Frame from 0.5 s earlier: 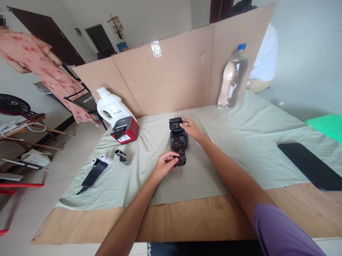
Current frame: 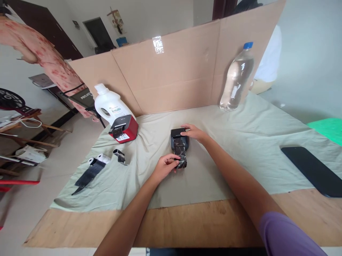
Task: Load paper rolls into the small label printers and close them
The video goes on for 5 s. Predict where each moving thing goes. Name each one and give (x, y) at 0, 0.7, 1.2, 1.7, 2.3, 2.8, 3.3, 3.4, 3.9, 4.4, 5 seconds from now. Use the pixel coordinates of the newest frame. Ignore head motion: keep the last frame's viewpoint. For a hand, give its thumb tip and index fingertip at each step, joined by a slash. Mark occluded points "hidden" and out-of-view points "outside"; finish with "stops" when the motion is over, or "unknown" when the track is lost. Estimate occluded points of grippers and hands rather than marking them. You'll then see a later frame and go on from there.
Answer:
small black label printer: (180, 141) (178, 140) (203, 125) (237, 119) stops
red and black label printer: (124, 129) (124, 129) (124, 129) (124, 129) (124, 129) (124, 128) (139, 118) (156, 117) (181, 131) stops
black paper roll: (180, 151) (175, 154) (215, 137) (249, 131) (252, 126) stops
black paper roll: (118, 132) (118, 132) (118, 132) (118, 132) (118, 132) (118, 131) (137, 121) (153, 120) (181, 136) stops
left hand: (181, 162)/(180, 160) (168, 138)/(168, 141) (214, 123)/(205, 124) (248, 117)/(238, 115) (229, 142)/(219, 130) (113, 131)/(113, 131) (133, 118)/(135, 118) (143, 118)/(146, 118) (170, 136)/(170, 131) (169, 137)/(171, 134) (169, 134)/(168, 138)
right hand: (181, 134)/(180, 127) (180, 133)/(180, 130) (216, 113)/(210, 117) (257, 107)/(246, 113) (239, 106)/(238, 103) unknown

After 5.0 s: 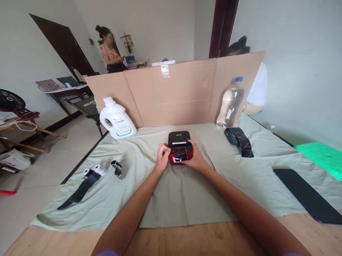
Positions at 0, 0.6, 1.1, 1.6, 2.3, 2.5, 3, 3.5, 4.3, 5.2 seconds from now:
black paper roll: (180, 152) (181, 154) (180, 150) (181, 148) (174, 149) (173, 148) (168, 148) (166, 146) (104, 153) (111, 158)
black paper roll: (116, 168) (116, 168) (116, 168) (116, 168) (116, 168) (116, 168) (116, 168) (116, 168) (116, 168) (137, 163)
left hand: (169, 149)/(168, 153) (180, 161)/(182, 153) (179, 161)/(181, 153) (179, 161)/(181, 153) (167, 144)/(168, 137) (171, 147)/(173, 137) (166, 146)/(165, 137) (167, 147)/(167, 138) (110, 151)/(106, 152) unknown
right hand: (181, 161)/(188, 140) (180, 161)/(189, 138) (187, 157)/(189, 140) (178, 145)/(178, 145) (174, 140)/(171, 138) (171, 140)/(169, 138) (171, 143)/(168, 141) (170, 145)/(167, 140) (139, 193)/(137, 192) (139, 193)/(137, 192)

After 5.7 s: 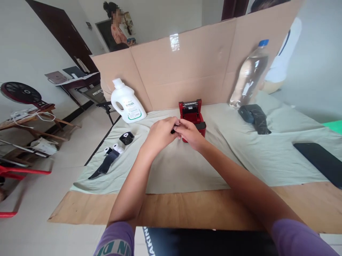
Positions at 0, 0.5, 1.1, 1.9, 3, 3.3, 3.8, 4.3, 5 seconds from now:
black paper roll: (175, 129) (184, 124) (190, 119) (194, 123) stops
left hand: (176, 131)/(179, 126) (181, 126)/(176, 116) (189, 133)/(188, 126) (189, 133)/(188, 127) (190, 133)/(188, 126) (190, 133)/(188, 125) (190, 132)/(188, 126) (189, 132)/(189, 128) (189, 131)/(184, 125)
right hand: (173, 126)/(173, 125) (184, 126)/(181, 120) (192, 118)/(191, 117) (193, 120)/(193, 119) (193, 123)/(193, 119) (192, 121)/(193, 119) (198, 110)/(200, 107) (201, 119)/(199, 108) (202, 120)/(200, 111)

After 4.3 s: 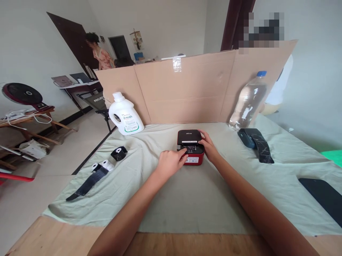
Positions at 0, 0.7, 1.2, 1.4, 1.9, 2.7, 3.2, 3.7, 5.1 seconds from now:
small black label printer: (248, 138) (248, 138) (248, 138) (248, 138) (248, 138) (248, 138) (248, 138) (248, 138) (191, 153)
red and black label printer: (190, 147) (191, 146) (190, 147) (191, 147) (191, 147) (186, 146) (132, 135) stops
black paper roll: (119, 153) (119, 153) (123, 152) (125, 152) (123, 154) (121, 172) stops
left hand: (186, 156)/(186, 151) (185, 155)/(181, 146) (133, 147)/(126, 143) (126, 151)/(126, 149) (124, 155)/(124, 153) (178, 144)/(180, 138) (121, 134)/(125, 134) (116, 134)/(115, 128) (190, 187)/(196, 185)
right hand: (199, 141)/(198, 130) (200, 142)/(198, 132) (202, 142)/(199, 133) (202, 142)/(199, 133) (201, 142)/(199, 133) (187, 159)/(192, 139) unknown

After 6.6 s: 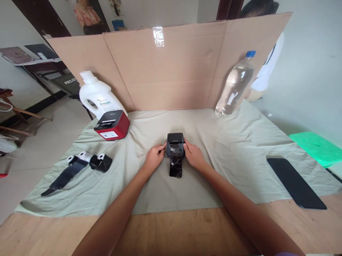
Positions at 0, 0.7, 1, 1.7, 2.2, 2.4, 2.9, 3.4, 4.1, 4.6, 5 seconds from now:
black paper roll: (176, 164) (180, 158) (180, 155) (180, 149) (165, 144) (165, 146) (153, 145) (112, 143) (113, 145) stops
black paper roll: (101, 162) (101, 162) (101, 162) (101, 162) (101, 162) (101, 162) (101, 162) (101, 162) (98, 162) (137, 151) (173, 143)
left hand: (163, 149)/(169, 144) (169, 147)/(168, 144) (169, 147)/(168, 144) (169, 147)/(168, 144) (159, 138)/(163, 131) (165, 148)/(170, 138) (144, 145)/(155, 145) (157, 167)/(160, 165) (155, 164)/(157, 163) (154, 163)/(157, 158) (168, 159)/(172, 150)
right hand: (184, 143)/(182, 138) (183, 133)/(180, 126) (180, 134)/(178, 133) (177, 141)/(177, 136) (170, 139)/(170, 139) (167, 138)/(168, 146) (149, 151)/(147, 146) (109, 146)/(111, 142) (102, 160)/(96, 159) (133, 150)/(135, 148) (174, 137)/(169, 133)

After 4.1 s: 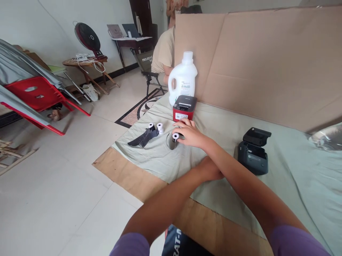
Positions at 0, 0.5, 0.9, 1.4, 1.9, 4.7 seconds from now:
small black label printer: (253, 152) (253, 152) (253, 152) (253, 152) (255, 153) outside
black paper roll: (174, 139) (234, 150) (256, 157) (252, 157) (255, 167) hidden
left hand: (227, 168)/(228, 168) (231, 167)/(232, 163) (250, 172)/(258, 164) (251, 173)/(260, 166) (242, 167)/(262, 168) (246, 129)/(247, 120)
right hand: (178, 139)/(174, 136) (237, 149)/(230, 146) (257, 149)/(249, 142) (252, 148)/(247, 144) (262, 141)/(268, 131) outside

